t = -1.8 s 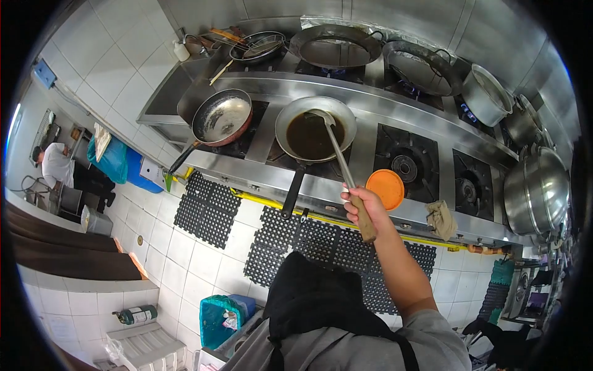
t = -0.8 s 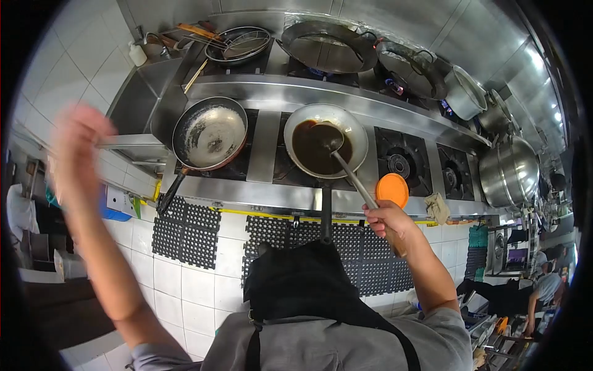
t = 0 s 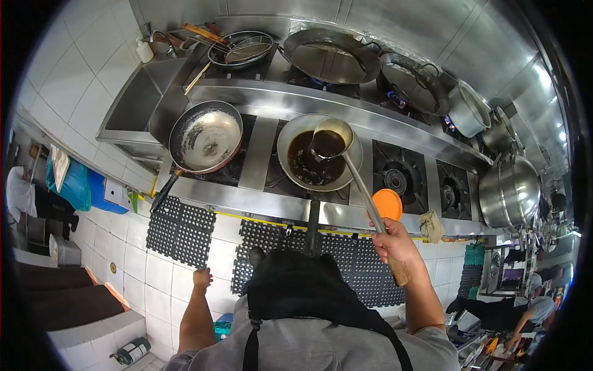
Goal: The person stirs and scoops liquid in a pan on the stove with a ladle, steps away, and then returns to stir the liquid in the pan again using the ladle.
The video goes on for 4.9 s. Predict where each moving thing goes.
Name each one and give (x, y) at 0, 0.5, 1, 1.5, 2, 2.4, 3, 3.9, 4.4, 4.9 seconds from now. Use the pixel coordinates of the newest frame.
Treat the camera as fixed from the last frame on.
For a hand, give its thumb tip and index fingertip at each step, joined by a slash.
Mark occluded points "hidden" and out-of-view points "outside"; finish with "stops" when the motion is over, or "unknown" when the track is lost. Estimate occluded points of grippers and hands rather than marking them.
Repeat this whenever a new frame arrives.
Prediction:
long metal ladle with wooden handle: (365, 195) (373, 186) (356, 195) (352, 208) (371, 202) (375, 193) (350, 202) (365, 208) (367, 186) (344, 199)
left hand: (210, 269)/(211, 271) (229, 265)/(228, 267) (220, 277)/(221, 279) (220, 274)/(220, 275) (222, 274)/(221, 276) (224, 271)/(223, 273) (223, 277)/(223, 279) (226, 275)/(224, 277) (238, 270)/(236, 274) (229, 282)/(226, 285)
right hand: (374, 238)/(371, 228) (382, 231)/(386, 217) (364, 229)/(368, 218) (372, 236)/(364, 232) (379, 246)/(376, 235) (380, 238)/(382, 225) (354, 235)/(354, 228) (375, 244)/(370, 235) (377, 235)/(377, 223) (351, 231)/(351, 222)

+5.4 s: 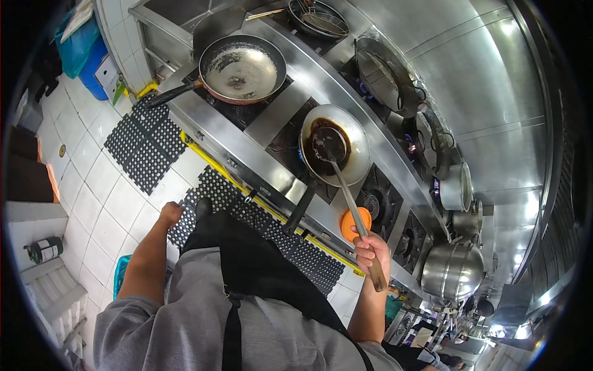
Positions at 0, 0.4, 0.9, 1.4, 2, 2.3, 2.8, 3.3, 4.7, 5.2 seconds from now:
long metal ladle with wooden handle: (351, 202) (367, 204) (363, 197) (339, 191) (340, 197) (329, 199) (324, 201) (322, 200) (321, 205) (321, 205)
left hand: (183, 208)/(179, 212) (182, 207)/(178, 210) (185, 210)/(180, 209) (204, 231)/(203, 232) (276, 227)/(278, 228) (165, 226)/(160, 226) (136, 253)/(131, 249) (136, 231)/(137, 236) (183, 239)/(180, 241) (257, 283)/(247, 276)
right hand: (367, 236)/(354, 228) (369, 242)/(365, 230) (359, 244)/(366, 230) (344, 240)/(356, 225) (337, 247)/(348, 232) (317, 243)/(332, 226) (306, 236)/(326, 222) (301, 239)/(319, 227) (291, 308)/(285, 298) (320, 314)/(310, 305)

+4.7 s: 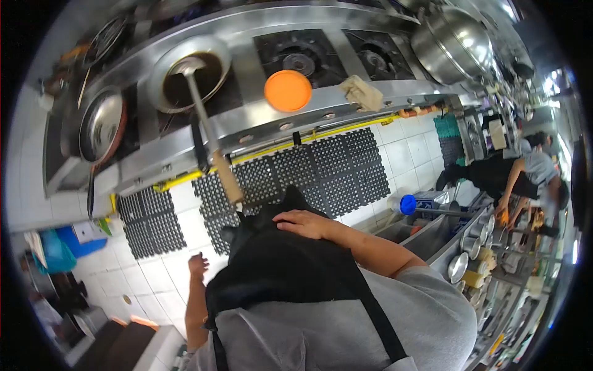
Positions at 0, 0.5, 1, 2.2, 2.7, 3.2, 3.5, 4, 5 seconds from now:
left hand: (200, 250)/(202, 253) (268, 225)/(261, 226) (275, 277)/(267, 253) (240, 215)/(240, 198) (235, 223)/(234, 205) (255, 226)/(256, 208) (267, 241)/(268, 224) (280, 251)/(280, 235) (279, 266)/(275, 249)
right hand: (281, 227)/(276, 220) (328, 204)/(319, 202) (381, 227)/(371, 208) (380, 239)/(371, 219) (378, 237)/(371, 219) (373, 240)/(366, 223) (377, 248)/(371, 224) (374, 236)/(362, 229) (370, 233)/(361, 228)

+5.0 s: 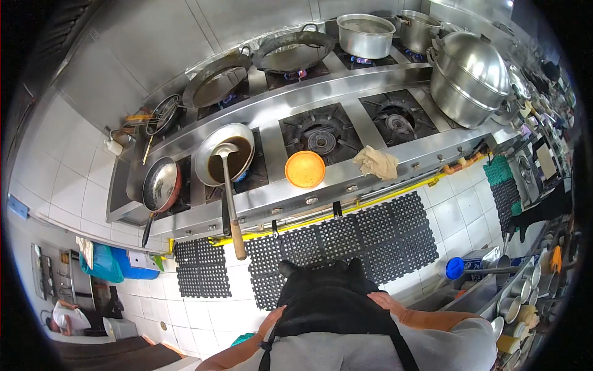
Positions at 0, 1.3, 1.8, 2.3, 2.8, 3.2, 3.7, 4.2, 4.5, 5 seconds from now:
long metal ladle with wooden handle: (230, 198) (230, 198) (230, 198) (230, 198) (230, 198) (241, 181) (218, 189) (221, 188) (219, 180) (230, 174)
left hand: (284, 319)/(285, 305) (280, 320)/(284, 307) (271, 338)/(271, 325) (242, 329)/(241, 317) (207, 324)/(208, 312) (220, 316)/(221, 308) (214, 311)/(214, 304) (213, 320)/(212, 319) (215, 309)/(217, 311) (216, 311)/(219, 314)
right hand: (380, 301)/(367, 295) (369, 297)/(364, 294) (356, 297)/(345, 297) (330, 304)/(316, 294) (226, 221)/(235, 217) (250, 202)/(251, 186) (220, 197)/(217, 200) (224, 201)/(224, 200) (223, 202)/(224, 197) (235, 201)/(238, 192)

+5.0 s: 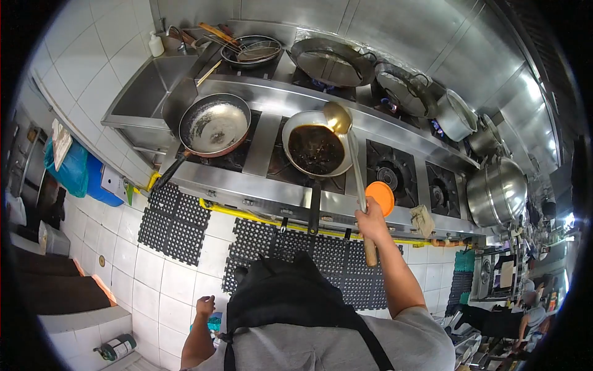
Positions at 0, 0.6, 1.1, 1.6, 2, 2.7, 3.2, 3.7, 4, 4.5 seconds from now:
long metal ladle with wooden handle: (359, 181) (341, 184) (356, 190) (373, 180) (362, 178) (344, 188) (360, 185) (366, 176) (355, 180) (344, 185)
left hand: (214, 295)/(212, 298) (216, 299)/(216, 302) (219, 296)/(217, 298) (217, 294)/(216, 296) (218, 293)/(217, 295) (219, 295)/(217, 297) (218, 295)/(216, 297) (220, 292)/(218, 294) (221, 284)/(221, 286) (303, 214)/(308, 220)
right hand: (358, 211)/(360, 203) (344, 204)/(341, 201) (365, 206)/(360, 204) (372, 207)/(371, 199) (363, 207)/(364, 199) (354, 199)/(349, 197) (364, 204)/(359, 200) (362, 208)/(361, 199) (355, 206)/(359, 198) (349, 199)/(343, 197)

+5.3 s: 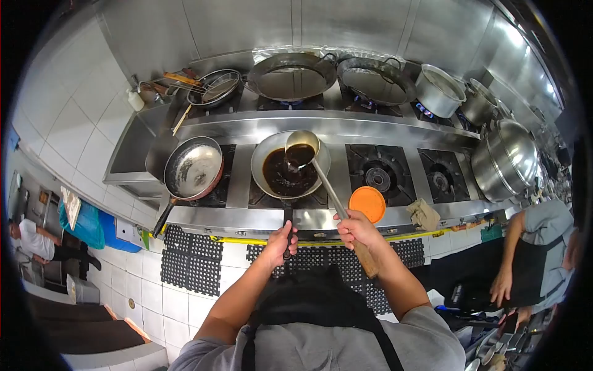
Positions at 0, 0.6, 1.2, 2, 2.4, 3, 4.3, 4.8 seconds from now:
long metal ladle with wooden handle: (334, 198) (324, 195) (312, 193) (312, 194) (309, 193) (317, 202) (324, 210) (323, 198)
right hand: (340, 226)/(335, 219) (331, 225)/(333, 216) (327, 225)/(329, 217) (324, 224)/(328, 218) (321, 224)/(326, 222) (323, 236)/(326, 229) (361, 247)/(358, 234) (351, 230)/(350, 219)

